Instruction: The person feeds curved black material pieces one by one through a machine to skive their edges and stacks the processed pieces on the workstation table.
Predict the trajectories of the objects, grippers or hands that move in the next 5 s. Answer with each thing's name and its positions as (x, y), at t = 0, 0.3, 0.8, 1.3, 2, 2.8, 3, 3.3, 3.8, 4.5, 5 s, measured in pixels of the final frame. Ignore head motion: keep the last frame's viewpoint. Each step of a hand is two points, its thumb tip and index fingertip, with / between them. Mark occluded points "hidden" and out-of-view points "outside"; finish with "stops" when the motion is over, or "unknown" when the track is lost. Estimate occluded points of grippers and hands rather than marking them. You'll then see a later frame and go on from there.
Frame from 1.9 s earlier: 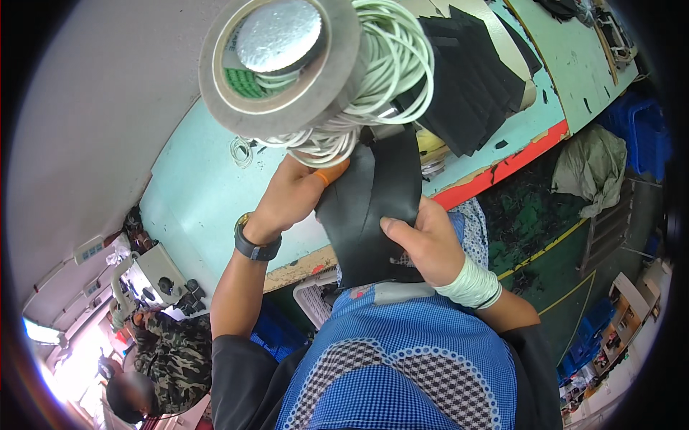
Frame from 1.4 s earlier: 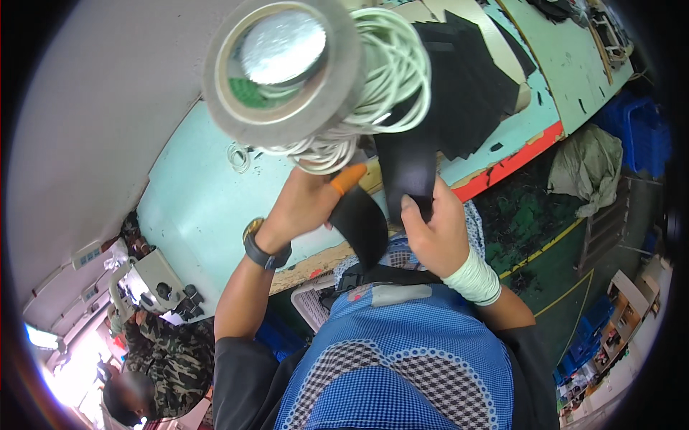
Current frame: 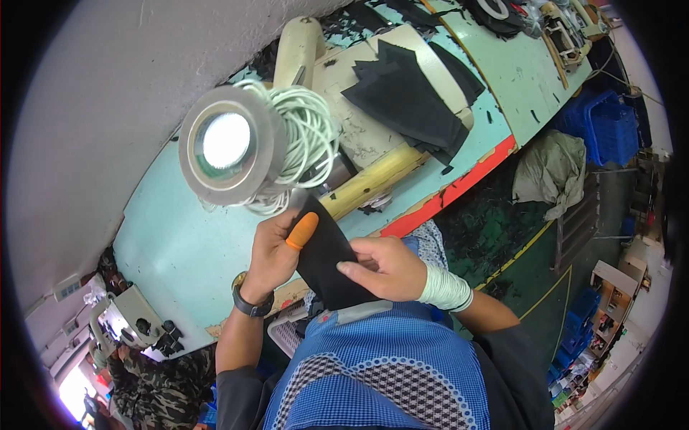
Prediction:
stack of curved black pieces: (407, 99) (407, 99) (407, 99) (407, 99) (407, 99) (390, 111) (393, 102) (418, 158) (332, 345) (280, 282) (349, 317)
curved black piece: (326, 254) (317, 255) (386, 174) (405, 129) (405, 129) hidden hidden hidden hidden hidden hidden
curved black piece: hidden hidden (331, 271) (354, 243) (355, 203) (399, 215) (399, 215) (399, 215) (399, 215) (403, 211) (371, 277)
left hand: (314, 225)/(320, 222) (305, 210)/(310, 227) (319, 208)/(319, 231) (318, 224)/(325, 236) (316, 198)/(316, 215) (345, 273)/(348, 276) (339, 274)/(342, 271) (320, 286)/(316, 248) (311, 329)/(317, 265) (281, 294)/(276, 260) (341, 326)/(344, 283)
right hand: (346, 267)/(351, 251) (334, 262)/(326, 265) (398, 201)/(393, 189) (352, 251)/(350, 251) (357, 223)/(356, 220) (379, 134)/(438, 86) (389, 124)/(428, 95) (412, 184)/(411, 142) (352, 323)/(316, 297) (372, 239)/(379, 221) (383, 276)/(372, 265)

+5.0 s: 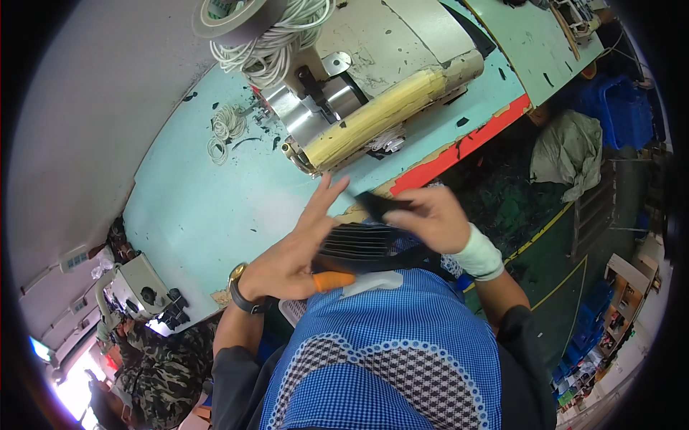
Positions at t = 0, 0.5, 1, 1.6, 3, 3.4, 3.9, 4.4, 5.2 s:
stack of curved black pieces: (355, 247) (344, 253) (344, 233) (300, 195) (297, 225) (299, 230) (308, 203) (375, 227) (316, 271)
curved black piece: hidden hidden hidden hidden hidden (427, 62) (401, 24) (409, 31) (409, 31)
left hand: (348, 273)/(352, 222) (336, 270)/(342, 235) (333, 252)/(335, 227) (268, 166)/(273, 142) (262, 179)/(255, 144) (265, 179)/(259, 149) (281, 175)/(279, 156) (340, 259)/(340, 233) (272, 274)/(283, 278)
right hand: (396, 217)/(383, 206) (363, 233)/(351, 221) (361, 199)/(352, 204) (365, 98)/(359, 84) (405, 96)/(396, 86) (408, 76)/(396, 65) (419, 54)/(417, 48) (477, 157)/(474, 162) (480, 120)/(474, 119)

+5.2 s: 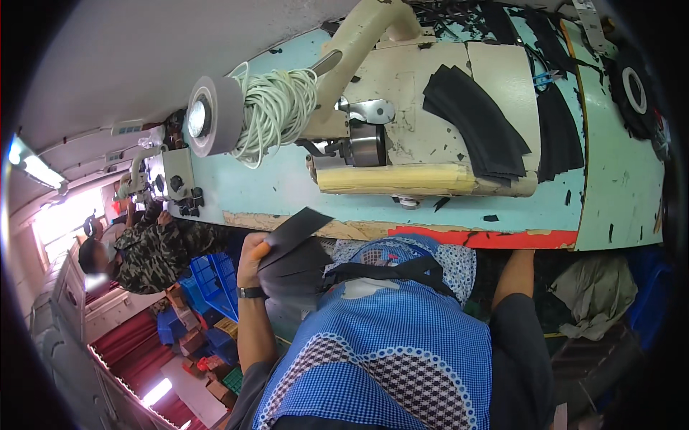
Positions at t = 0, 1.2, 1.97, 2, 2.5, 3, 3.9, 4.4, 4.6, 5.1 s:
stack of curved black pieces: (293, 258) (303, 199) (330, 227) (332, 231) (333, 238) (316, 205) (318, 213) (314, 224) (319, 231) (304, 264)
curved black piece: hidden hidden (494, 127) (507, 123) (522, 78) stops
curved black piece: hidden hidden hidden hidden hidden hidden hidden (469, 186) (477, 105) (466, 139)
left hand: (265, 239)/(273, 244) (314, 157)/(330, 141) (313, 195)/(318, 189) (309, 206)/(315, 204) (310, 209)/(315, 216) (323, 158)/(337, 148) (316, 165)/(329, 146) (311, 170)/(323, 146) (311, 189)/(317, 163) (304, 235)/(311, 223)
right hand: (539, 210)/(535, 205) (427, 189)/(431, 176) (459, 150)/(457, 136) (478, 141)/(477, 128) (387, 109)/(375, 98) (406, 157)/(396, 142) (409, 177)/(409, 161) (435, 177)/(433, 162) (459, 151)/(464, 145) (319, 232)/(321, 231)

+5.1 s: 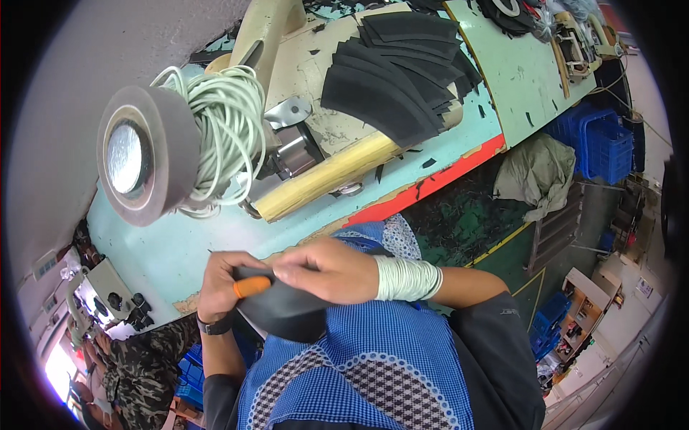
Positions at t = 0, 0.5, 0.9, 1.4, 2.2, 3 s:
stack of curved black pieces: (285, 309) (282, 290) (258, 237) (274, 244) (285, 238) hidden
left hand: (266, 282)/(264, 266) (263, 269)/(266, 254) (227, 202)/(231, 180) (230, 208)/(228, 181) (229, 198)/(232, 173) (229, 206)/(231, 186)
right hand: (284, 268)/(281, 267) (289, 264)/(281, 243) (335, 166)/(325, 137) (335, 168)/(334, 160) (351, 157)/(342, 145) (328, 151)/(327, 138)

